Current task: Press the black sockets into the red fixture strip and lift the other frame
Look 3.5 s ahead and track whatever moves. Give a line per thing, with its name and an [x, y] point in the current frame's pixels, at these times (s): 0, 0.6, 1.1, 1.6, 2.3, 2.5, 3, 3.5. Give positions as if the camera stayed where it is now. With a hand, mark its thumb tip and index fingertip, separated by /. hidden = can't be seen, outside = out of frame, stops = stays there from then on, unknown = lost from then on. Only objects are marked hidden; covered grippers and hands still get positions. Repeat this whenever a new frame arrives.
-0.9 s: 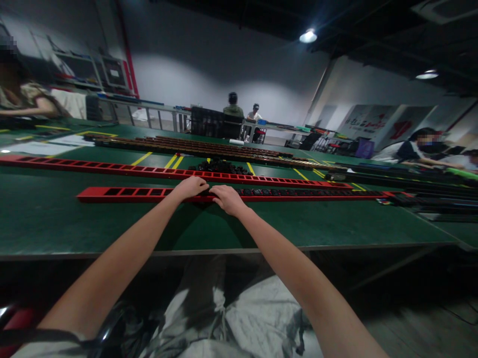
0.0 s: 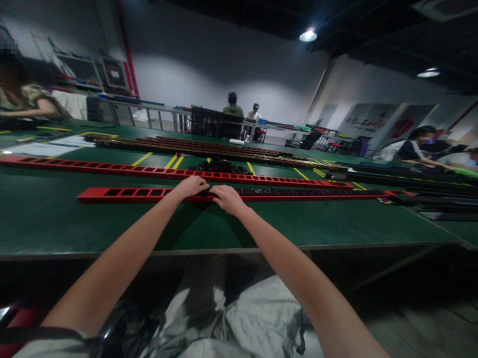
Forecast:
right hand: [213, 200]/[208, 192] [213, 199]/[207, 193] [216, 199]/[215, 192] [218, 202]/[218, 191] [217, 200]/[213, 188] [218, 200]/[213, 190] stops

